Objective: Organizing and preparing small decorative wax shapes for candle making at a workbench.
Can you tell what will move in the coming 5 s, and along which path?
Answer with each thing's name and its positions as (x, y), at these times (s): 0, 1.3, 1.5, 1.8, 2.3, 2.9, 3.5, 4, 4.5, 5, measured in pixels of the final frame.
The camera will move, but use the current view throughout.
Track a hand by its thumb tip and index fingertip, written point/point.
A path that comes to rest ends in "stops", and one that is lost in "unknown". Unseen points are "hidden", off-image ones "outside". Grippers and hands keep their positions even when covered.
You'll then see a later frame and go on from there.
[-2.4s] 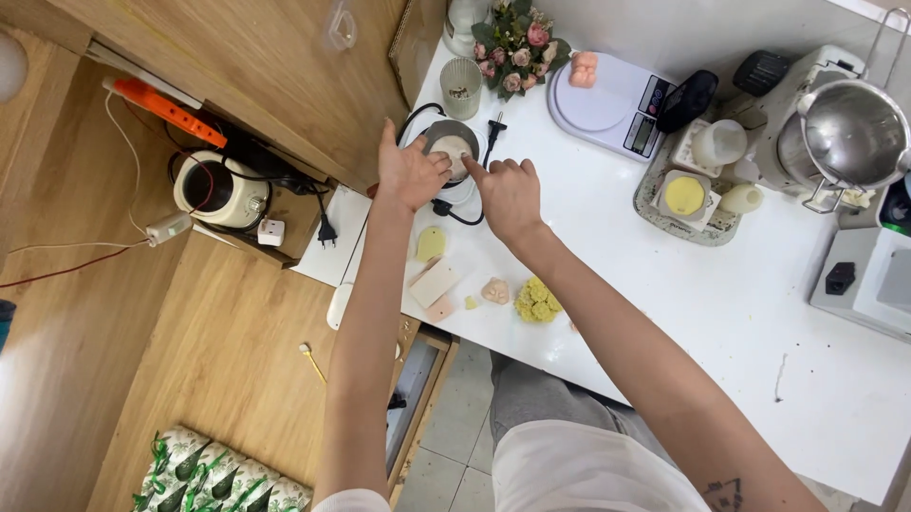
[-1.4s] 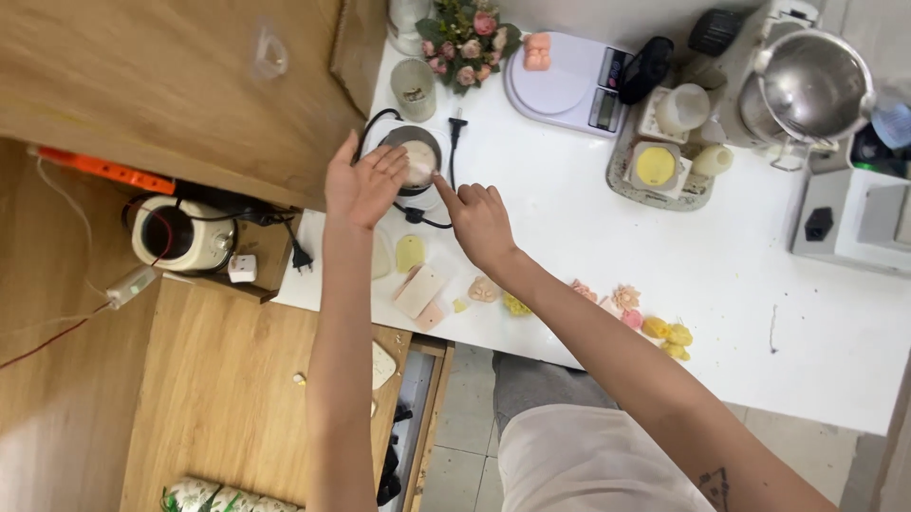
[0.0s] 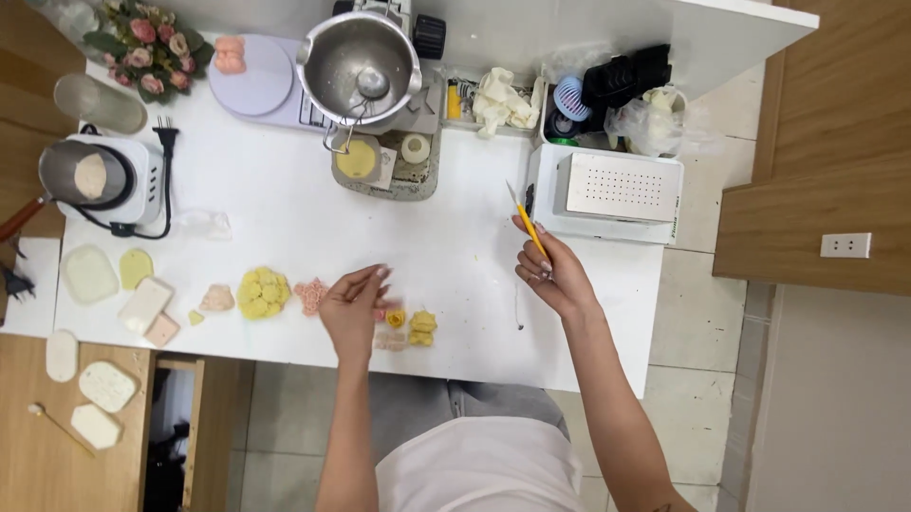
yellow craft knife: (528, 225) (468, 127) (468, 127) (468, 127) hidden hidden hidden hidden hidden hidden
pale peach wax heart: (216, 299) (216, 299) (216, 299) (216, 299) (216, 299) (216, 299) (233, 305) (267, 154) (271, 63) hidden
left hand: (376, 275)/(370, 260) (444, 378)/(483, 336) (424, 396)/(425, 348) (289, 402)/(273, 365) (243, 402)/(227, 371) (230, 384)/(220, 354) (238, 377)/(226, 350) (237, 364)/(230, 335) (242, 360)/(235, 334) (240, 355)/(240, 329)
right hand: (539, 225)/(512, 221) (450, 301)/(413, 294) (397, 302)/(352, 309) (295, 324)/(305, 284) (283, 333)/(256, 276) (257, 334)/(246, 280) (240, 316)/(228, 288) (264, 153)/(285, 147) (272, 74)/(276, 41) (265, 101)/(274, 85)

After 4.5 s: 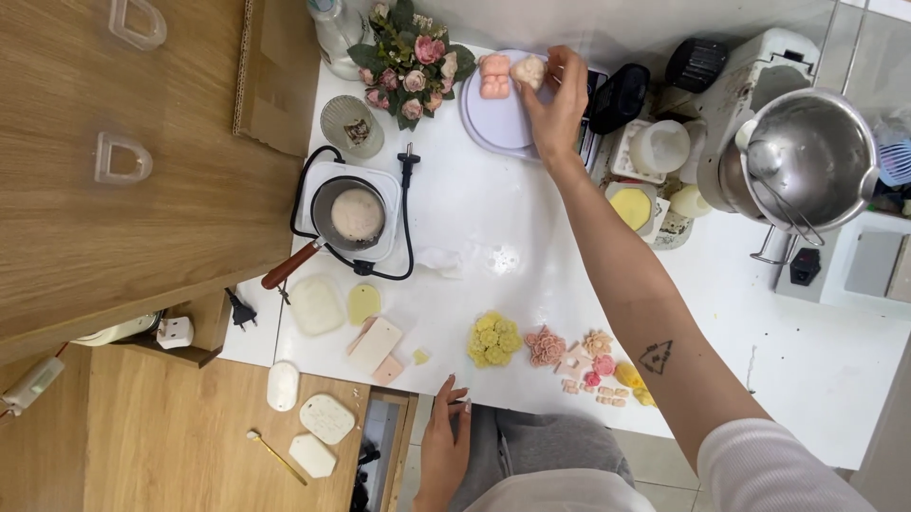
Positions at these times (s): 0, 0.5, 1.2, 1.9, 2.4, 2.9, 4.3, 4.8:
salmon pink wax flower cluster: (544, 346) (544, 346) (544, 346) (546, 359) (553, 351) (565, 166) (556, 95) (556, 95)
left hand: (466, 409)/(451, 377) (471, 407)/(464, 376) (515, 430)/(521, 415) (486, 439)/(489, 420) (486, 439)/(490, 419) (478, 431)/(481, 410) (468, 398)/(462, 374) (459, 410)/(453, 384)
right hand: (523, 83)/(553, 47) (544, 129)/(562, 112) (554, 397)/(583, 351) (536, 375)/(558, 333) (542, 366)/(567, 325) (545, 189)/(594, 134) (545, 386)/(570, 340) (490, 383)/(491, 328)

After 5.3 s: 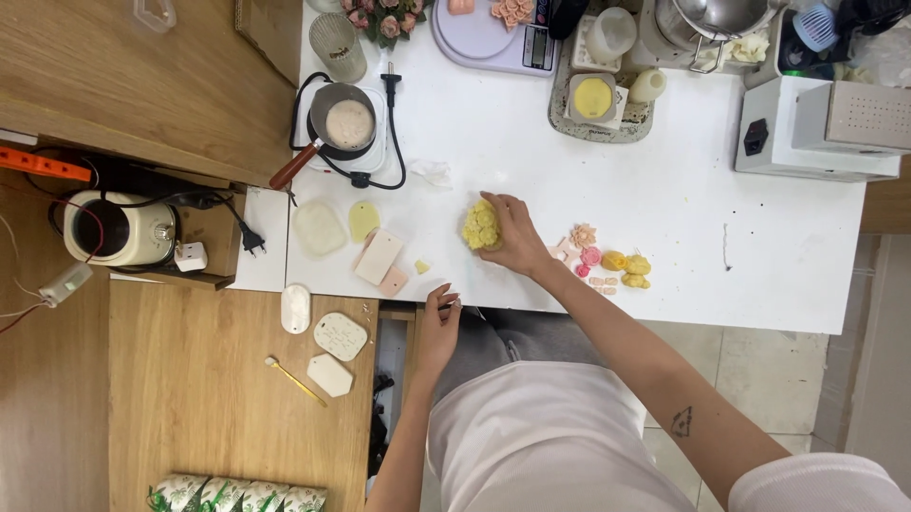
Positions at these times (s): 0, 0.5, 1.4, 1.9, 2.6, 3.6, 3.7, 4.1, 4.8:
large yellow wax flower cluster: (481, 225) (477, 25) stops
golden yellow wax rosebud: (613, 260) (613, 260) (613, 260) (613, 260) (671, 237) outside stops
left hand: (457, 305)/(449, 286) (448, 305)/(438, 289) (455, 294)/(446, 277) (486, 295)/(484, 280) (547, 316)/(543, 298) (666, 308)/(655, 285) (658, 310)/(644, 288) (650, 317)/(634, 294) (642, 318)/(627, 294)
right hand: (481, 255)/(483, 193) (454, 52)/outside (483, 42)/outside (632, 264)/(636, 242) (668, 248)/(686, 228) (828, 186)/(851, 159) (736, 254)/(736, 225) (658, 288)/(661, 251) (661, 289)/(662, 255)

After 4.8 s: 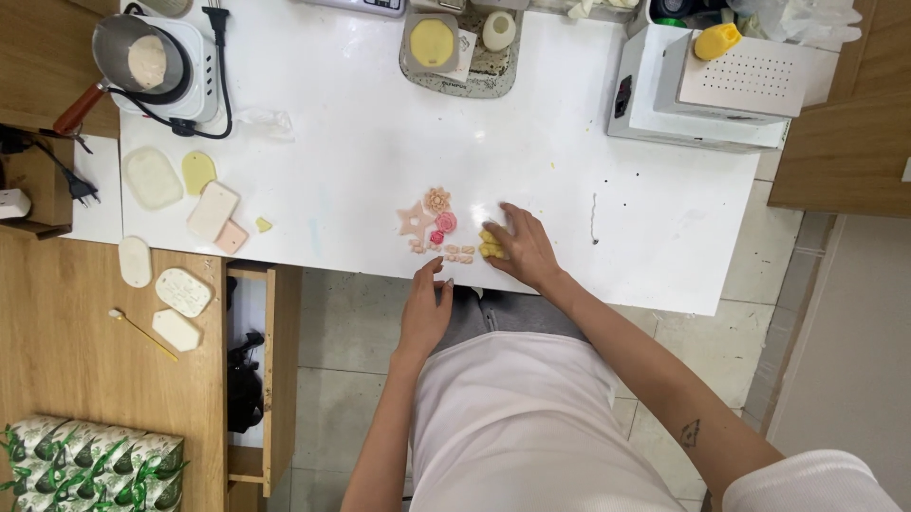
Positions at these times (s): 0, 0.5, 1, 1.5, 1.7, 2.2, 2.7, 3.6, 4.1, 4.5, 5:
yellow wax bear figure: (491, 243) (512, 225) (747, 61) (727, 41) (726, 40) (765, 45) stops
small peach wax flower: (436, 201) (436, 201) (436, 201) (436, 201) (436, 201) (436, 201) (436, 201) (451, 195) (504, 182) (796, 106) (789, 40)
left hand: (448, 285)/(439, 260) (464, 273)/(456, 247) (476, 262)/(470, 237) (484, 265)/(476, 238) (486, 264)/(478, 239) (460, 279)/(449, 262) (441, 282)/(429, 271) (426, 288)/(416, 274) (443, 280)/(432, 263) (487, 259)/(478, 243) (488, 261)/(479, 243)
right hand: (490, 258)/(486, 222) (507, 242)/(520, 202) (730, 91)/outside (722, 71)/outside (722, 73)/outside (563, 187)/(572, 158) (468, 230)/(467, 205) (450, 204)/(448, 181) (515, 186)/(518, 173) (806, 118)/(822, 104) (809, 41)/(829, 30)

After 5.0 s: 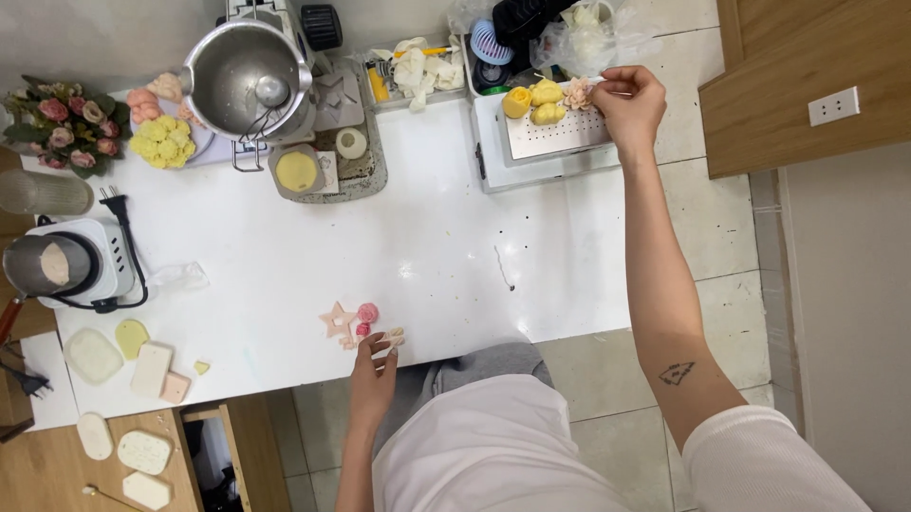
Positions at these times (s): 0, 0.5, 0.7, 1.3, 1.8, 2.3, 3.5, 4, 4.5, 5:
small peach wax flower: (578, 94) (600, 95) stops
pale pink wax star: (337, 319) (337, 319) (337, 319) (340, 321) (333, 321) (445, 278) (635, 92) stops
light pink wax rose: (367, 313) (367, 313) (367, 313) (367, 313) (367, 313) (367, 313) (367, 313) (367, 313) (366, 319) (461, 234)
left hand: (392, 352)/(383, 335) (371, 368)/(362, 359) (366, 374)/(357, 364) (342, 404)/(334, 392) (346, 383)/(340, 370) (413, 276)/(435, 264) (439, 310)/(442, 296) (368, 360)/(364, 354) (364, 364)/(359, 356) (377, 338)/(375, 330)
right hand: (594, 90)/(606, 77) (460, 221)/(461, 207) (376, 317)/(366, 291) (356, 308)/(325, 304) (340, 326)/(343, 283) (448, 302)/(459, 260) (625, 111)/(647, 55) (449, 298)/(444, 277) (372, 329)/(358, 312) (461, 244)/(464, 239)

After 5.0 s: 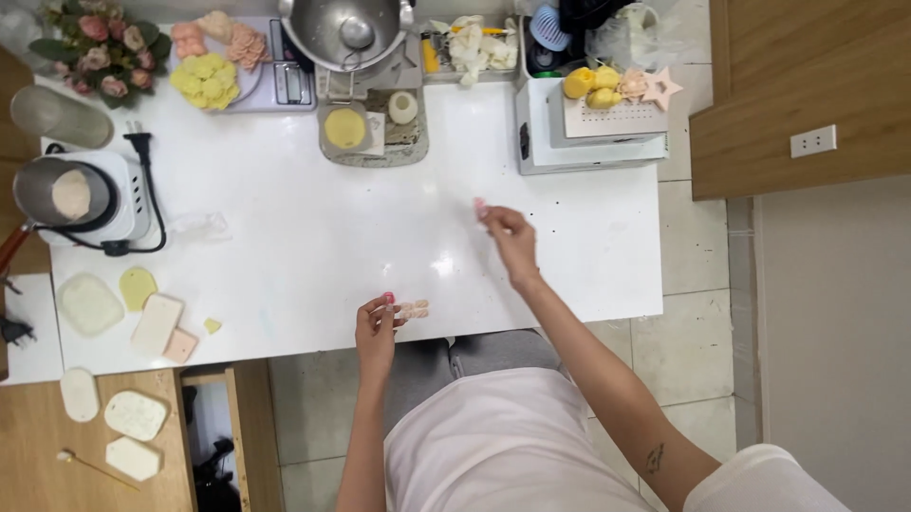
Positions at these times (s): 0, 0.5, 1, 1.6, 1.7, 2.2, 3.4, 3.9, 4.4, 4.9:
light pink wax rose: (481, 209) (578, 103) stops
tiny dark pink wax rose: (387, 297) (387, 297) (387, 297) (381, 294) (381, 294) (511, 184) (598, 109) stops
small peach wax lettering piece: (369, 308) (369, 308) (369, 308) (369, 308) (369, 308) (369, 308) (369, 308) (368, 311) (374, 330) (380, 335)
left hand: (389, 307)/(385, 299) (424, 283)/(421, 277) (385, 308)/(382, 299) (356, 339)/(349, 330) (358, 338)/(351, 330) (377, 315)/(372, 305) (374, 331)/(360, 321) (350, 341)/(365, 335) (356, 333)/(371, 331) (370, 338)/(377, 334)
right hand: (484, 217)/(486, 214) (572, 110)/(594, 93) (518, 156)/(535, 147) (381, 302)/(372, 295) (380, 300)/(374, 293) (517, 192)/(515, 185) (399, 318)/(387, 293) (370, 330)/(360, 312) (376, 345)/(362, 334) (380, 345)/(368, 338)

